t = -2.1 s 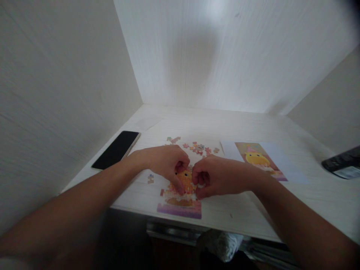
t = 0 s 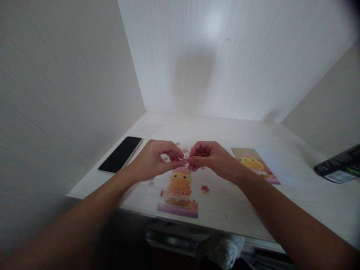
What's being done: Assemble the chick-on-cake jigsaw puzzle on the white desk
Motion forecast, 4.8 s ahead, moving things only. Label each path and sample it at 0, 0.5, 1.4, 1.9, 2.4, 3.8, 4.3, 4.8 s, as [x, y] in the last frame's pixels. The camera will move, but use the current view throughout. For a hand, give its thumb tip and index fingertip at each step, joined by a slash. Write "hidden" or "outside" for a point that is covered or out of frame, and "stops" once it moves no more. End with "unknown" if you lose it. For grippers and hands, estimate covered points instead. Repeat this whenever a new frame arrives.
pink party-hat jigsaw section: [186, 160] [178, 165] [178, 170] hidden hidden [182, 166] stops
tan jigsaw piece: hidden hidden [164, 160] [164, 160] [164, 160] [165, 159] [170, 170] [170, 172]
left hand: [185, 165]/[183, 160] [178, 169]/[179, 163] [169, 181]/[172, 181] [166, 182]/[170, 182] [165, 185]/[174, 182] [164, 163]/[171, 163] [171, 172]/[174, 171] [167, 177]/[174, 177]
right hand: [188, 161]/[191, 159] [179, 173]/[180, 165] [181, 196]/[177, 176] [180, 197]/[176, 175] [181, 195]/[177, 176] [189, 160]/[190, 157] [184, 185]/[181, 180] [183, 184]/[178, 176]

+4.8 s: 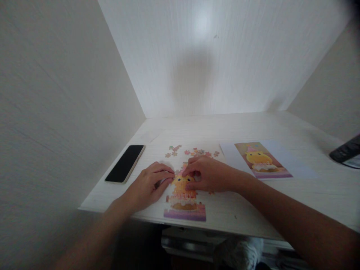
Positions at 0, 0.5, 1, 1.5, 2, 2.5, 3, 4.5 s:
orange-red jigsaw piece: [211, 192] [211, 192] [211, 192] [211, 192] [211, 192] [211, 192] [212, 193] [186, 172]
pinkish-brown jigsaw piece: [215, 154] [215, 154] [215, 154] [215, 157] [192, 171] [191, 173] [197, 176] hidden
left hand: [170, 181]/[178, 180] [170, 183]/[176, 180] [170, 183]/[177, 181] [190, 190]/[183, 177] [188, 191]/[183, 174] [187, 191]/[184, 175] [189, 192]/[183, 174] [183, 172]/[183, 168]
right hand: [187, 187]/[182, 179] [186, 186]/[180, 180] [220, 150]/[214, 147] [219, 159]/[217, 158] [198, 174]/[196, 177] [197, 173]/[195, 176] [215, 194]/[214, 194] [188, 177]/[189, 176]

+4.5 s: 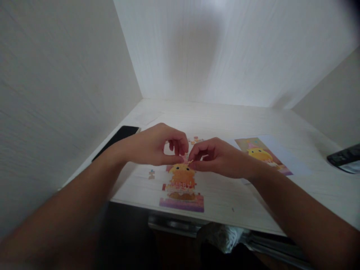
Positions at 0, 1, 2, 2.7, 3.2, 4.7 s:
partly assembled chick jigsaw puzzle: [182, 186] [182, 186] [182, 186] [185, 184] [182, 179] [179, 181]
orange-red jigsaw piece: [187, 161] [180, 178] [186, 172] [193, 181] [193, 176] [175, 170]
left hand: [184, 162]/[184, 157] [170, 188]/[181, 183] [184, 182]/[187, 177] [187, 209]/[194, 189] [185, 202]/[189, 187] [172, 181]/[179, 172]
right hand: [190, 167]/[190, 166] [184, 185]/[185, 174] [189, 179]/[189, 171] [200, 183]/[196, 186] [198, 178]/[195, 180] [177, 179]/[176, 171]

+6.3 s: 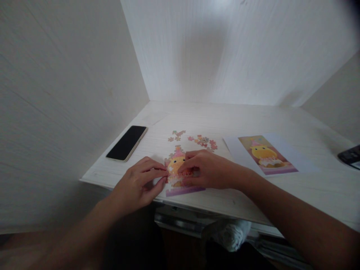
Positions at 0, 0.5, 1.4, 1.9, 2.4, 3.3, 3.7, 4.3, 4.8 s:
reddish-pink jigsaw piece: [191, 139] [191, 139] [191, 139] [191, 139] [199, 140] [166, 166] [167, 167] [169, 169] hidden
left hand: [163, 181]/[171, 178] [165, 185]/[172, 180] [153, 166]/[158, 157] [183, 128]/[190, 127] [200, 140]/[202, 138] [167, 171]/[169, 165] [168, 173]/[171, 168] [168, 177]/[174, 173] [166, 187]/[173, 172]
right hand: [181, 183]/[182, 180] [183, 181]/[181, 181] [216, 122]/[213, 122] [218, 136]/[208, 131] [213, 137]/[205, 129] [183, 180]/[179, 171] [184, 178]/[180, 170] [184, 178]/[181, 171] [192, 151]/[187, 146]

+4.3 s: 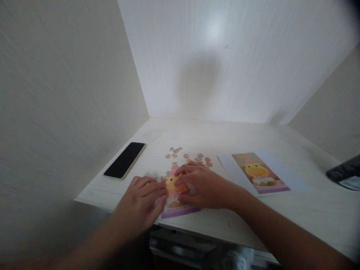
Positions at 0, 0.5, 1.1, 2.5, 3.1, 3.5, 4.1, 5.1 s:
peach jigsaw piece: hidden hidden [191, 164] [187, 179] [187, 179] [187, 180] [186, 177] hidden
left hand: [164, 197]/[171, 192] [162, 208]/[169, 192] [164, 209]/[171, 193] [162, 209]/[170, 193] [162, 209]/[169, 192] [162, 211]/[168, 192] [157, 200]/[163, 185] [161, 202]/[167, 188]
right hand: [180, 198]/[177, 190] [188, 169]/[184, 164] [190, 164]/[190, 165] [191, 181]/[186, 184] [189, 180]/[188, 180] [189, 179]/[190, 182] [187, 176]/[188, 179] [172, 204]/[167, 195]

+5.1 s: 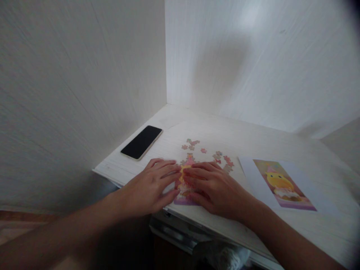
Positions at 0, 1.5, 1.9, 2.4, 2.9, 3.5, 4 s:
pink jigsaw piece: [204, 151] [204, 151] [205, 151] [206, 150] [209, 156] [184, 187] [184, 192]
left hand: [178, 191]/[185, 178] [206, 199]/[205, 163] [206, 149]/[206, 146] [205, 150]/[209, 150] [208, 158]/[209, 153] [187, 191]/[188, 197] [178, 202]/[189, 204]
right hand: [189, 195]/[184, 186] [233, 154]/[227, 153] [230, 157]/[227, 157] [231, 150]/[227, 147] [226, 153]/[220, 150] [197, 200]/[193, 180] [197, 198]/[191, 177]

